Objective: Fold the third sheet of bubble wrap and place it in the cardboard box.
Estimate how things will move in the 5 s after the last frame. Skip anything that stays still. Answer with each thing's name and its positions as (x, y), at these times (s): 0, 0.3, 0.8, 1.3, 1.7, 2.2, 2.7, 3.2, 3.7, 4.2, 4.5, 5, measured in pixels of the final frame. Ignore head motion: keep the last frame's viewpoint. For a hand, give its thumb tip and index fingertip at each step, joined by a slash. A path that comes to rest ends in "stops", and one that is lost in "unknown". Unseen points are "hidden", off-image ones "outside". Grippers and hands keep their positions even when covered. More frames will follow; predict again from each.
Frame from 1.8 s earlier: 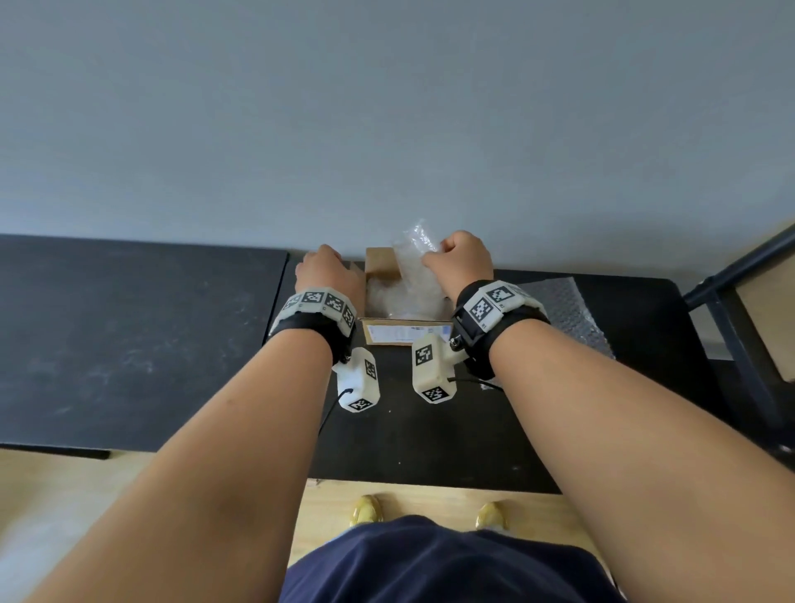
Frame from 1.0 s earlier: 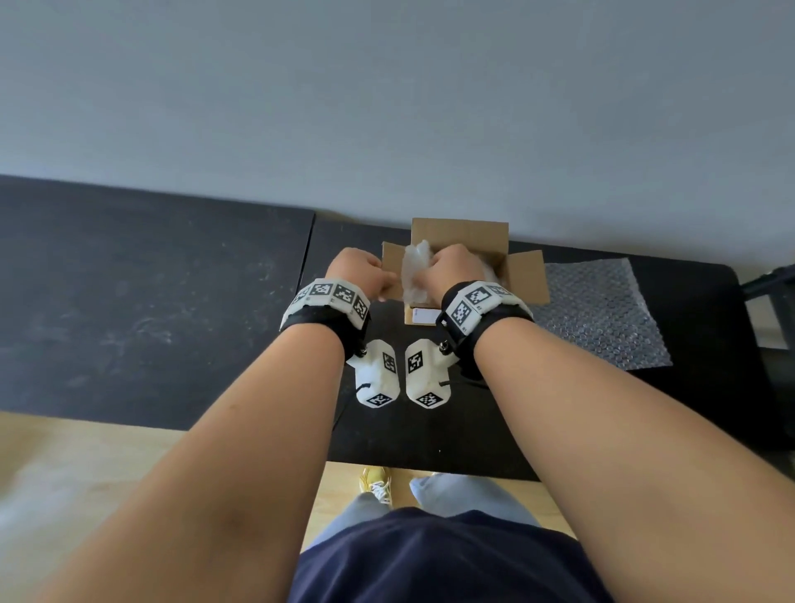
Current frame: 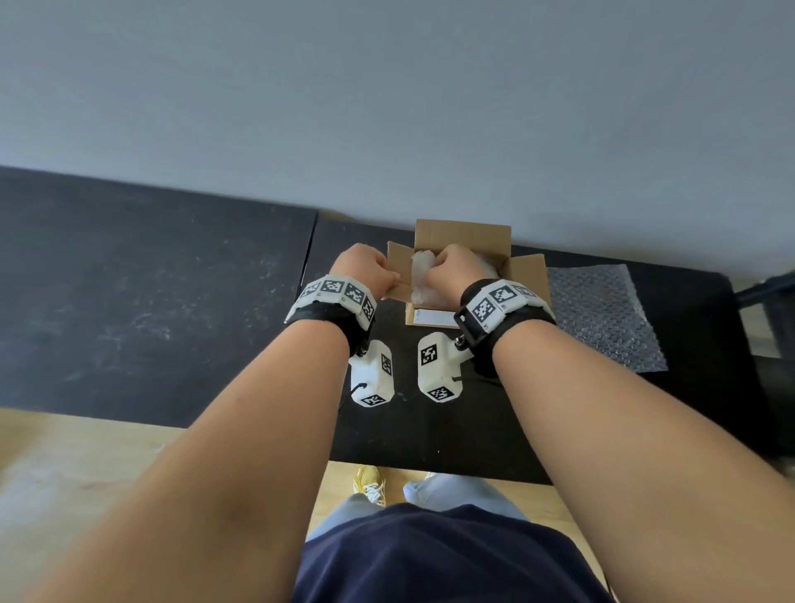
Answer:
left hand: (393, 277)/(387, 285) (393, 278)/(383, 282) (392, 277)/(378, 282) (398, 277)/(383, 283) (396, 276)/(384, 280) (394, 272)/(386, 279) (399, 267)/(400, 274) (400, 259)/(397, 271) (404, 257)/(402, 270) (403, 259)/(401, 271) (395, 268)/(395, 279) (399, 265)/(398, 273)
right hand: (418, 263)/(432, 280) (431, 266)/(424, 266) (409, 264)/(422, 278) (439, 268)/(427, 272) (416, 288)/(415, 260) (421, 273)/(424, 281) (416, 288)/(420, 249) (420, 271)/(418, 285) (425, 283)/(417, 266) (417, 288)/(412, 275) (415, 279)/(415, 288) (433, 289)/(416, 259)

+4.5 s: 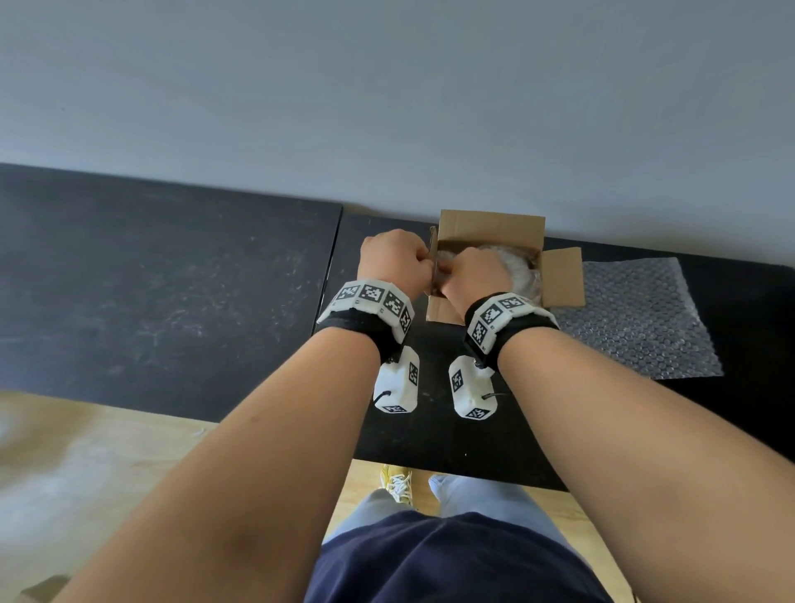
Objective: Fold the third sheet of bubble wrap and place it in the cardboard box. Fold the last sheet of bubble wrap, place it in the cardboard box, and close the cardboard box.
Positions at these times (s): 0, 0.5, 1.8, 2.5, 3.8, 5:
bubble wrap sheet: (645, 316) (645, 316) (693, 327) (663, 318) (695, 350) (688, 350)
left hand: (421, 262)/(421, 273) (426, 259)/(424, 268) (644, 297)/(656, 281) (607, 351)/(616, 316) (695, 343)/(613, 342) (620, 334)/(614, 349)
right hand: (443, 273)/(442, 281) (462, 283)/(444, 252) (719, 326)/(687, 305) (650, 368)/(650, 367) (723, 329)/(716, 331) (733, 366)/(744, 353)

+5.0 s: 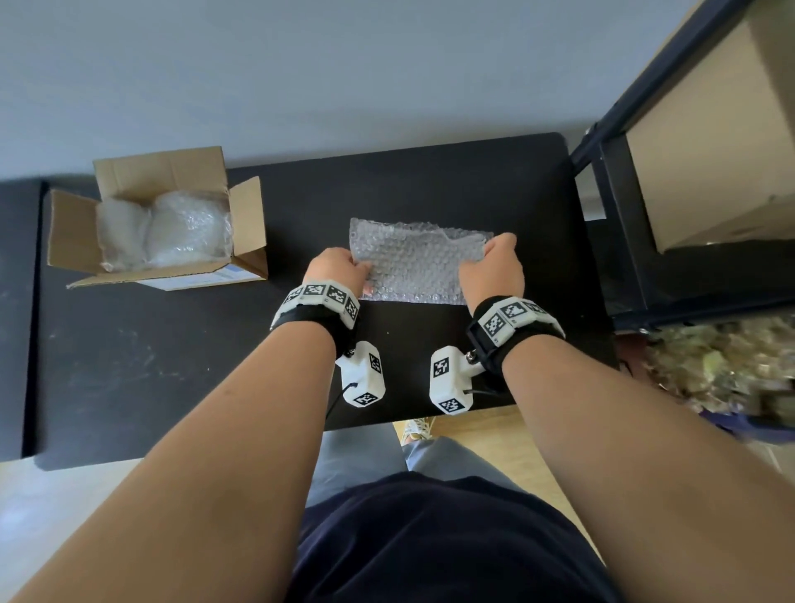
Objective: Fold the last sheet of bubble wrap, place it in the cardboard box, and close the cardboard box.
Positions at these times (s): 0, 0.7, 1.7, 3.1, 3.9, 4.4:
bubble wrap sheet: (419, 262) (431, 264) (400, 254) (387, 237) (399, 201) (410, 220)
left hand: (367, 261)/(360, 278) (390, 272)/(415, 246) (370, 286)/(393, 273) (372, 252)/(337, 221) (377, 202)/(384, 209) (360, 194)/(371, 206)
right hand: (477, 265)/(488, 249) (470, 264)/(468, 249) (442, 261)/(432, 263) (428, 233)/(421, 230) (426, 206)/(430, 208) (461, 212)/(424, 206)

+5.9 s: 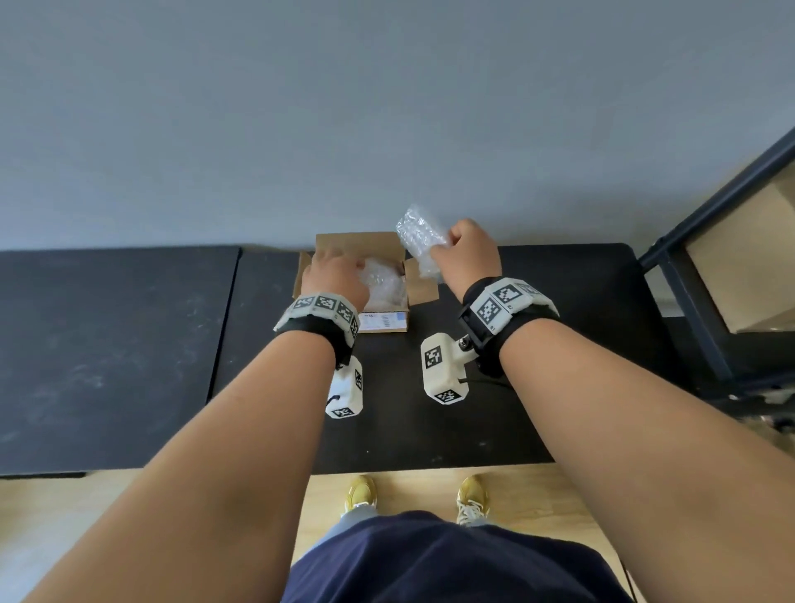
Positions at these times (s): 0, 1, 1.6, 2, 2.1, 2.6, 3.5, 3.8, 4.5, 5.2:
bubble wrap sheet: (422, 240) (372, 265) (371, 277) (368, 274) (369, 274) (382, 277) (385, 275) (384, 280) (374, 278) (374, 278)
left hand: (349, 279)/(362, 262) (366, 291)/(360, 281) (361, 295)/(360, 281) (360, 293)/(362, 278) (359, 296)/(361, 282) (357, 298)/(363, 278) (365, 291)/(368, 279) (362, 296)/(371, 276) (319, 297)/(329, 275) (285, 293)/(283, 306)
right hand: (443, 248)/(449, 244) (384, 282)/(394, 275) (390, 280)/(396, 270) (394, 269)/(394, 266) (395, 273)/(389, 268) (408, 282)/(417, 269) (403, 272)/(397, 274) (407, 281)/(402, 277) (402, 274)/(388, 269) (327, 302)/(318, 298)

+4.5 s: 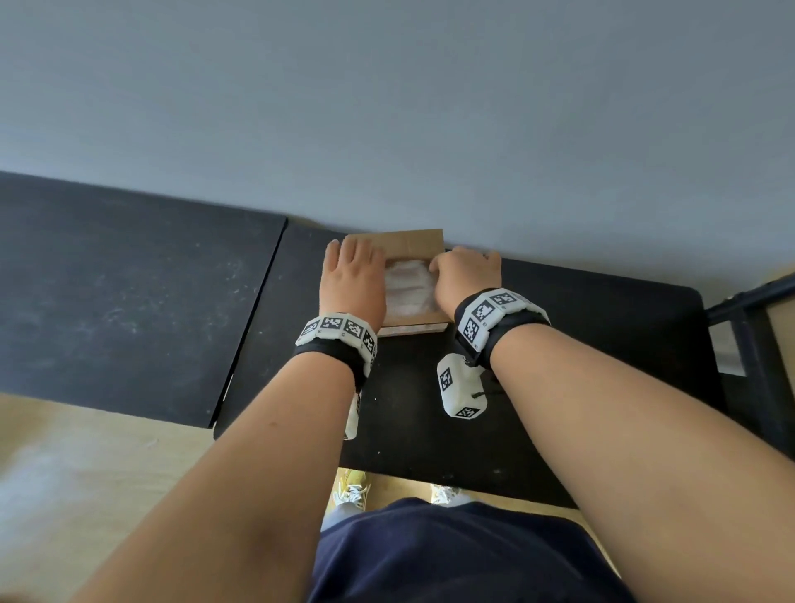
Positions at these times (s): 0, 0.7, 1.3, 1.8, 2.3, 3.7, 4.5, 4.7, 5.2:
left hand: (361, 291)/(375, 270) (327, 280)/(322, 292) (328, 280)/(318, 297) (329, 278)/(323, 295) (327, 279)/(319, 296) (332, 276)/(321, 286) (331, 280)/(318, 291) (341, 289)/(333, 291) (348, 271)/(342, 265)
right hand: (451, 282)/(435, 273) (367, 296)/(358, 289) (362, 284)/(362, 289) (368, 290)/(357, 276) (351, 292)/(354, 295) (364, 281)/(360, 283) (356, 297)/(367, 276) (379, 285)/(369, 278) (471, 293)/(478, 276)

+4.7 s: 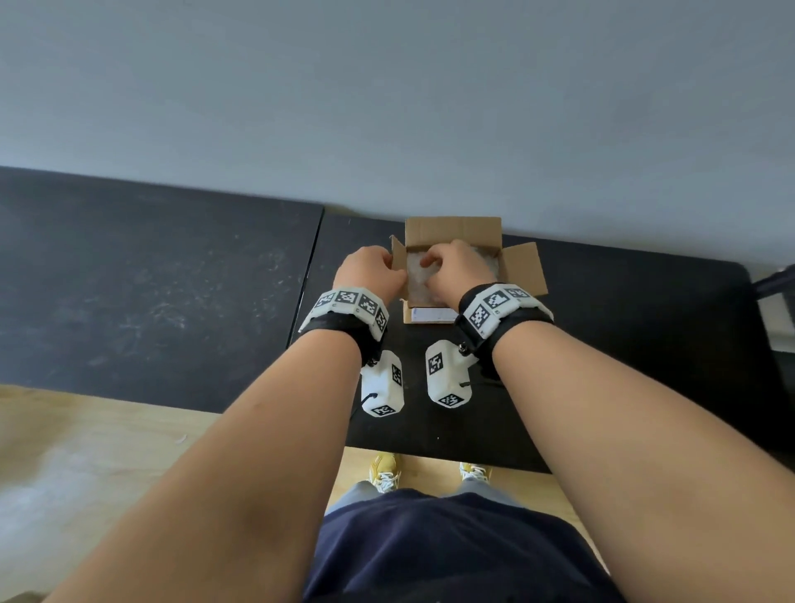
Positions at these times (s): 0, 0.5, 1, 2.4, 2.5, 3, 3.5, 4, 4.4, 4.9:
small cardboard box: (453, 271) (458, 270) (462, 250) (459, 247) (458, 247) (461, 257) (460, 258) (460, 228) (461, 215) (462, 213)
left hand: (399, 274)/(392, 276) (405, 256)/(397, 251) (439, 252)/(427, 243) (416, 245)/(436, 182) (419, 250)/(438, 179) (423, 239)/(437, 226) (437, 256)/(439, 229) (441, 227)/(441, 199) (442, 215)/(440, 188) (422, 221)/(444, 179)
right hand: (436, 269)/(423, 263) (532, 274)/(536, 256) (511, 253)/(512, 276) (493, 243)/(487, 187) (495, 250)/(487, 183) (501, 243)/(488, 225) (489, 262)/(483, 241) (493, 233)/(482, 210) (492, 216)/(483, 195) (501, 227)/(483, 191)

